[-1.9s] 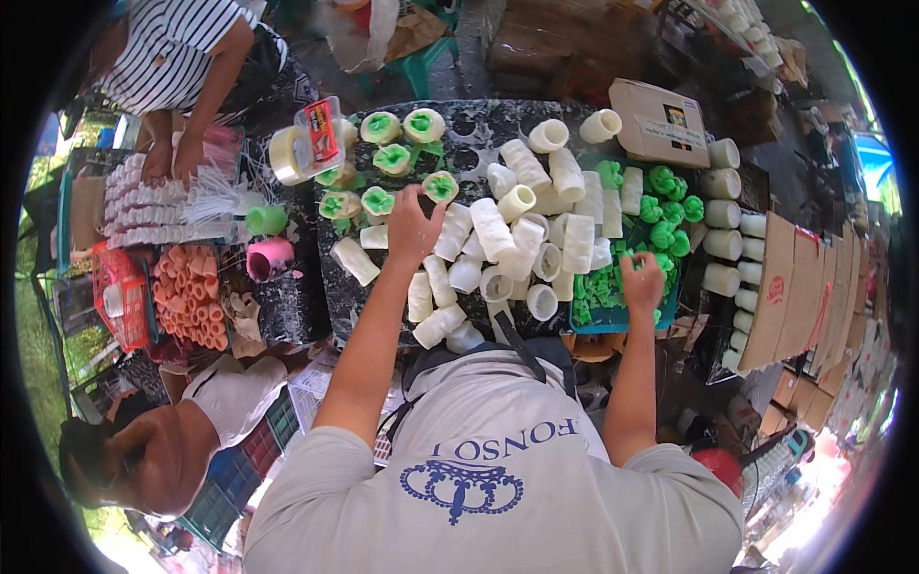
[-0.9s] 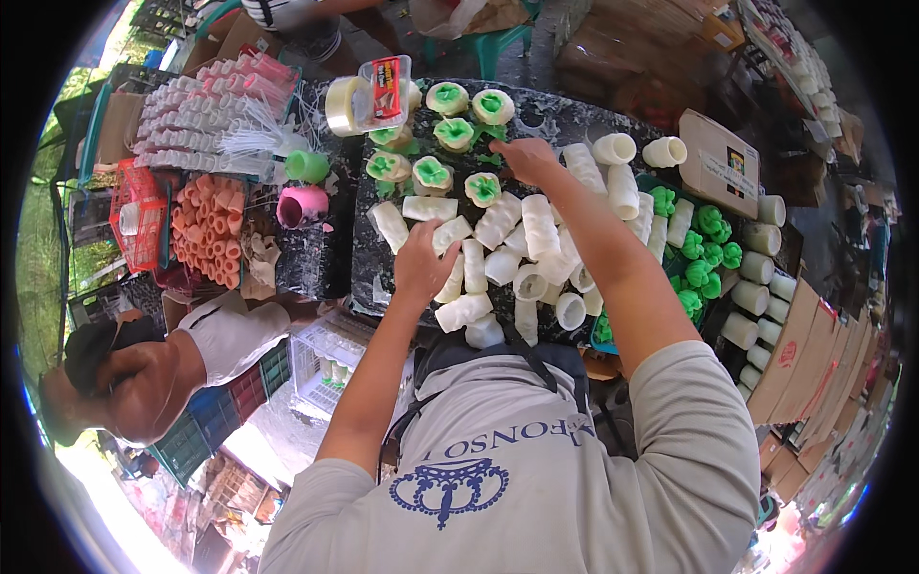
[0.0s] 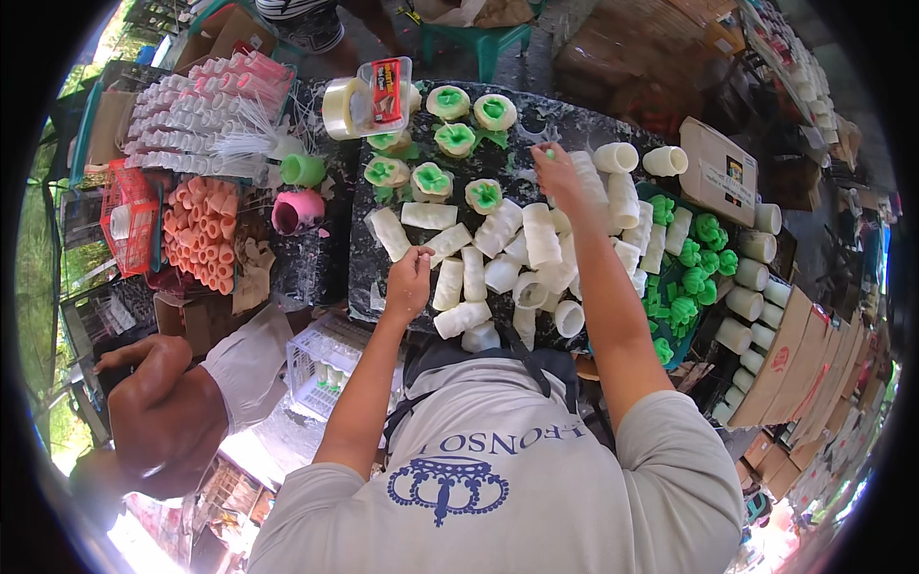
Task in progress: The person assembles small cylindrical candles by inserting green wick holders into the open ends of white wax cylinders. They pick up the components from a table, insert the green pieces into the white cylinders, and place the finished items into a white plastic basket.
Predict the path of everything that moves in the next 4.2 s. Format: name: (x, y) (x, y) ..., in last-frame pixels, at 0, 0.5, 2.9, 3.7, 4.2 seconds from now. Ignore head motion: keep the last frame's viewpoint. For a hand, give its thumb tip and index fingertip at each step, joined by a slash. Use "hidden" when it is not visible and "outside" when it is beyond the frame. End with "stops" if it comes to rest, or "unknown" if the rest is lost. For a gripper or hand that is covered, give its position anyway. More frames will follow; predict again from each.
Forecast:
white candle mold with green top: (484, 195) (484, 195) (476, 207) (506, 178) (501, 180)
small green wax bits: (550, 152) (515, 156) hidden (561, 201) hidden
left hand: (426, 256)/(428, 255) (447, 248)/(443, 242) (482, 228)/(467, 193) (505, 195)/(495, 172) (397, 172)/(365, 164)
right hand: (532, 153)/(535, 151) (503, 159)/(520, 157) (498, 190)/(511, 181) (561, 175)/(558, 185) (434, 192)/(455, 178)

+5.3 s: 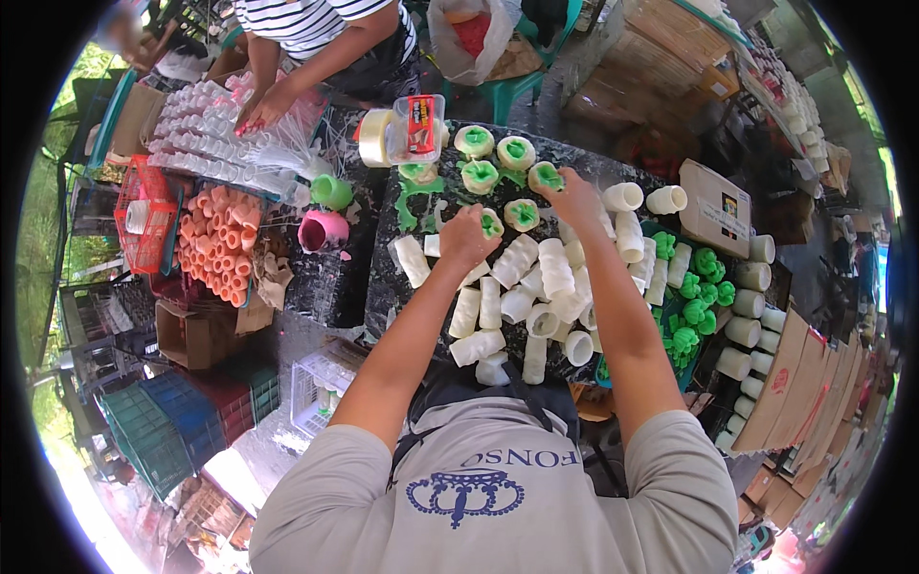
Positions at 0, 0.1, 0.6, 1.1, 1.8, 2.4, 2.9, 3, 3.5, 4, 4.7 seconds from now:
small green wax bits: hidden hidden (510, 266) (496, 302) (506, 288) (513, 326) (527, 320) (525, 323) (518, 330) (518, 331) hidden
flat green wax scrap: (406, 214) (406, 214) (404, 204) (408, 218) (396, 221) (416, 185) hidden hidden hidden hidden hidden
left hand: (501, 241)/(480, 209) (504, 241)/(482, 208) (414, 207)/(391, 205) (411, 202)/(392, 205) (393, 206)/(395, 207) (429, 187)/(399, 177) (436, 170)/(401, 166) (434, 173)/(402, 171) (434, 182)/(401, 178) stops
right hand: (544, 187)/(563, 173) (552, 186)/(567, 177) (488, 255)/(489, 252) (476, 297)/(479, 295) (484, 278)/(483, 278) (491, 316)/(492, 315) (506, 309)/(506, 310) (505, 312)/(505, 313) (498, 320)/(498, 320) (498, 320)/(498, 321) (423, 176)/(463, 172)

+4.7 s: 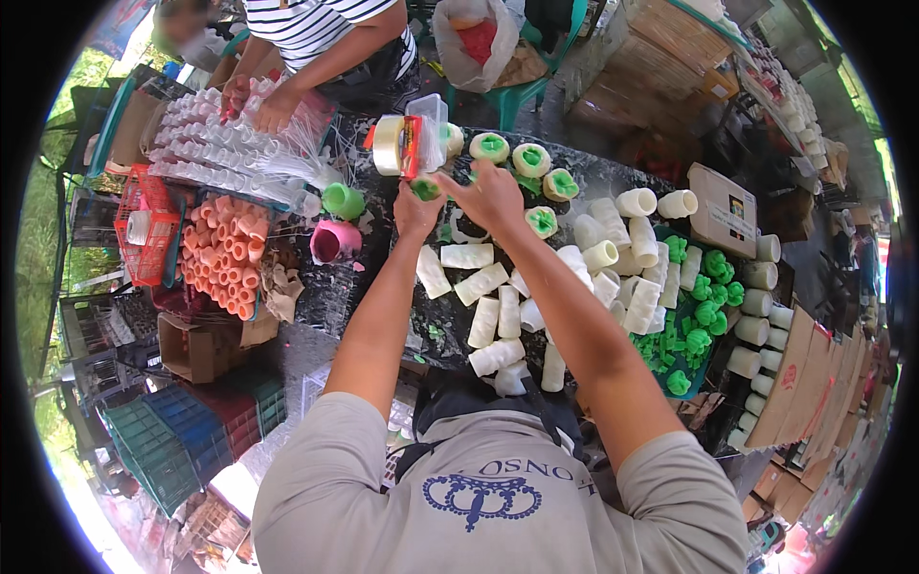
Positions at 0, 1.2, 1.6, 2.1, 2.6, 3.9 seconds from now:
white candle mold with green top: (425, 187) (434, 194) (433, 179) (436, 192) (422, 191) (485, 244)
clear plastic box with red label: (424, 136) (444, 143) (432, 324) (324, 306) (319, 293) hidden
left hand: (446, 193)/(411, 180) (454, 200)/(423, 191) (453, 188)/(417, 176) (452, 200)/(420, 190) (442, 194)/(411, 191) (487, 260)/(472, 252)
right hand: (440, 185)/(480, 180) (431, 174)/(450, 176) (436, 351)/(457, 346) (329, 330)/(329, 336) (341, 347)/(344, 333) (609, 318)/(582, 314)

